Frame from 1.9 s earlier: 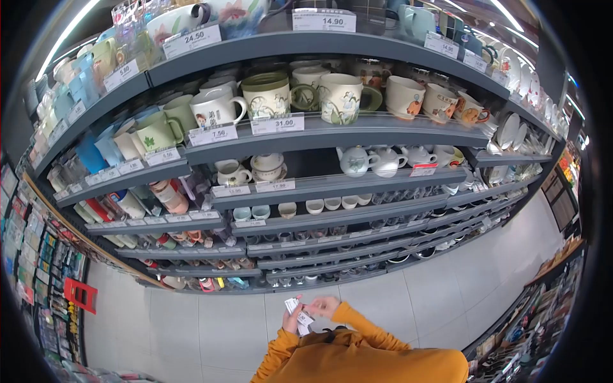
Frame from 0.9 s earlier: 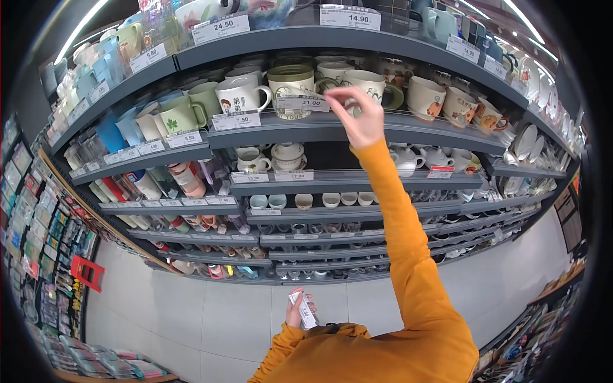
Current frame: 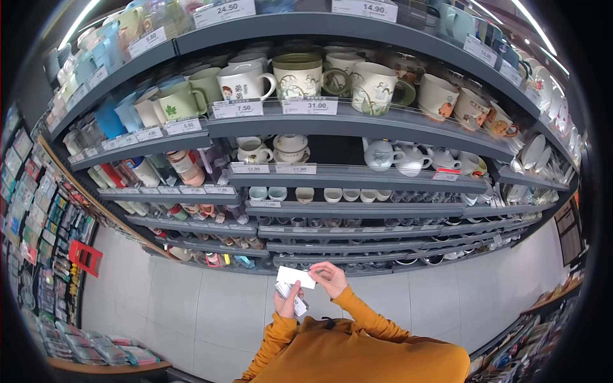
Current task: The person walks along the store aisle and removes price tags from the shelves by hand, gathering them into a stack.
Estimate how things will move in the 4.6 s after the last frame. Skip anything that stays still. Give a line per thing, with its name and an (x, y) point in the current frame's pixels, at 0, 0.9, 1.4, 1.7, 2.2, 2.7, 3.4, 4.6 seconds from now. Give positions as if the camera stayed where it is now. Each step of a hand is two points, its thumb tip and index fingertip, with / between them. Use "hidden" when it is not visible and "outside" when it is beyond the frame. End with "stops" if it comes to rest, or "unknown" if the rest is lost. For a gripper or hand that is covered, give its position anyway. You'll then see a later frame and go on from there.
stack of white price tags: (291, 298) (279, 239) (280, 237) (279, 244) (281, 244) (272, 237) (269, 245) (279, 244)
31.00 price tag: (309, 107) (309, 107) (309, 107) (309, 107) (310, 103) (276, 204) (273, 213) (284, 233)
24.80 price tag with blank back: (297, 278) (310, 209) (324, 126) (319, 89) (318, 86) (291, 185) (307, 92) (309, 105)
left hand: (298, 283)/(296, 284) (291, 224)/(275, 195) (287, 215)/(279, 197) (283, 221)/(278, 205) (284, 220)/(280, 205) (273, 208)/(269, 203) (268, 217)/(268, 216) (281, 230)/(281, 222)
right hand: (310, 276)/(311, 269) (336, 220)/(330, 215) (355, 140)/(359, 126) (347, 97)/(343, 92) (338, 98)/(341, 93) (309, 199)/(310, 196) (328, 91)/(318, 81) (300, 247)/(297, 229)

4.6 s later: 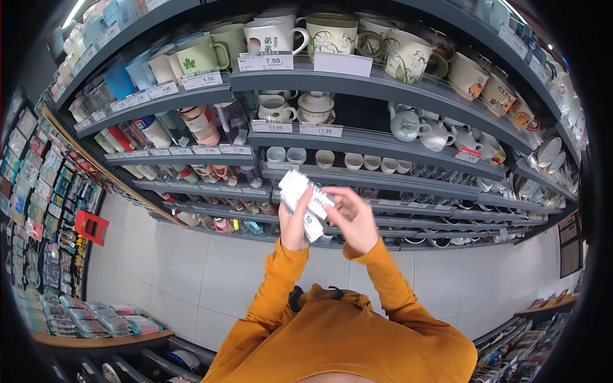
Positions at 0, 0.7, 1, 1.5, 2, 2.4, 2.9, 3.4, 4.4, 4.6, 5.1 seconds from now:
stack of white price tags: (303, 207) (292, 284) (278, 274) (275, 238) (300, 241) (330, 252) (375, 267) (388, 264) (328, 267) (324, 265) (338, 246)
17.90 price tag: (321, 130) (321, 130) (330, 112) (280, 242) (301, 244) (330, 255) (374, 268) (385, 265) (326, 268) (324, 267) (338, 249)
7.50 price tag: (265, 61) (265, 61) (265, 61) (265, 61) (265, 61) (265, 61) (265, 61) (265, 61) (263, 52) (265, 56) (259, 38)
left hand: (306, 191)/(305, 183) (297, 274)/(295, 259) (279, 258)/(283, 252) (279, 225)/(275, 213) (301, 223)/(305, 215) (335, 238)/(341, 227) (377, 250)/(385, 244) (261, 43)/(255, 30) (246, 43)/(249, 47) (252, 46)/(250, 51) (240, 34)/(240, 32)
right hand: (326, 211)/(325, 191) (337, 131)/(343, 126) (345, 116)/(346, 119) (291, 249)/(293, 254) (306, 246)/(304, 250) (330, 260)/(314, 268) (372, 265)/(357, 272) (387, 265)/(362, 261) (326, 264)/(304, 259) (321, 261)/(300, 258) (335, 242)/(315, 241)

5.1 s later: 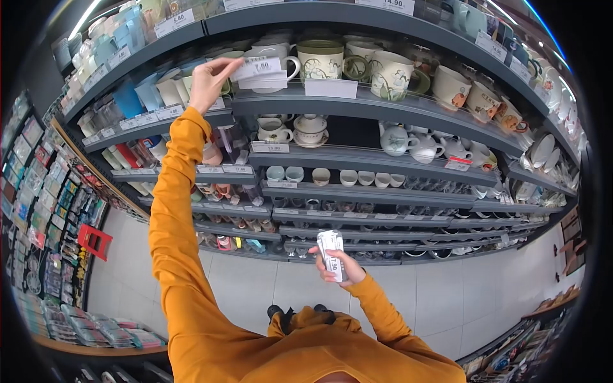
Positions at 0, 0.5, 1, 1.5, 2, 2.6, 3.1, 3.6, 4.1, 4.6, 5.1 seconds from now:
stack of white price tags: (332, 255) (349, 211) (339, 225) (344, 241) (339, 236) (328, 240) (325, 267) (336, 268) (342, 265) (326, 284) (297, 275)
17.90 price tag: (332, 258) (349, 213) hidden hidden hidden hidden hidden hidden hidden hidden hidden
7.50 price tag: (256, 67) (338, 173) (329, 230) (343, 243) (338, 239) hidden hidden hidden hidden hidden hidden
13.90 price tag: (270, 147) (270, 147) (270, 147) (270, 147) (269, 144) (309, 238) (321, 263) (332, 264) (339, 262) hidden hidden
11.50 price tag: (283, 185) (283, 185) (283, 185) (283, 185) (283, 185) (283, 185) (283, 185) (285, 184) (299, 204) (315, 280) (294, 272)
left hand: (239, 64)/(239, 62) (318, 162)/(310, 179) (329, 214)/(307, 203) (267, 149)/(264, 142) (264, 141)/(263, 142) (304, 236)/(299, 230) (316, 241)/(320, 231) (285, 184)/(282, 182) (294, 202)/(292, 200) (316, 270)/(316, 266) (239, 178)/(237, 172)
right hand: (329, 250)/(311, 251) (363, 191)/(328, 199) (344, 203)/(313, 223) (344, 230)/(325, 235) (339, 226)/(320, 229) (328, 226)/(312, 241) (322, 264)/(306, 268) (335, 263)/(317, 261) (342, 259)/(330, 252) (320, 265)/(304, 282) (292, 261)/(280, 254)

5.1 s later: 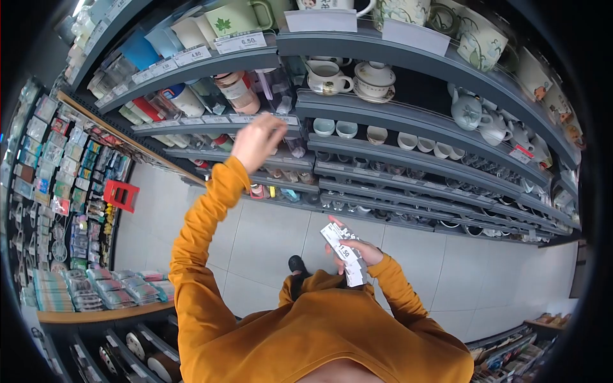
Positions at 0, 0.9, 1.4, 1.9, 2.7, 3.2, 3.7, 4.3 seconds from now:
stack of white price tags: (346, 254) (222, 238) (254, 238) (243, 236) stops
11.50 price tag: (341, 248) (211, 234) hidden hidden hidden hidden hidden hidden
17.80 price tag: (284, 120) (252, 105) (237, 237) (244, 237) (252, 233) hidden hidden hidden
6.50 price tag: (239, 42) (239, 42) (239, 42) (239, 42) (233, 34) (250, 229) (250, 235) (254, 235)
left hand: (284, 134)/(281, 126) (246, 109)/(245, 105) (223, 218)/(228, 217) (226, 145)/(230, 140) (199, 39)/(199, 33) (231, 202)/(236, 199) (223, 118)/(225, 112) (226, 113)/(224, 110)
right hand: (343, 239)/(328, 226) (220, 225)/(221, 220) (256, 210)/(243, 219) (239, 223)/(232, 215) (246, 213)/(238, 210) (253, 209)/(235, 214) (237, 224)/(233, 216) (242, 224)/(241, 213)

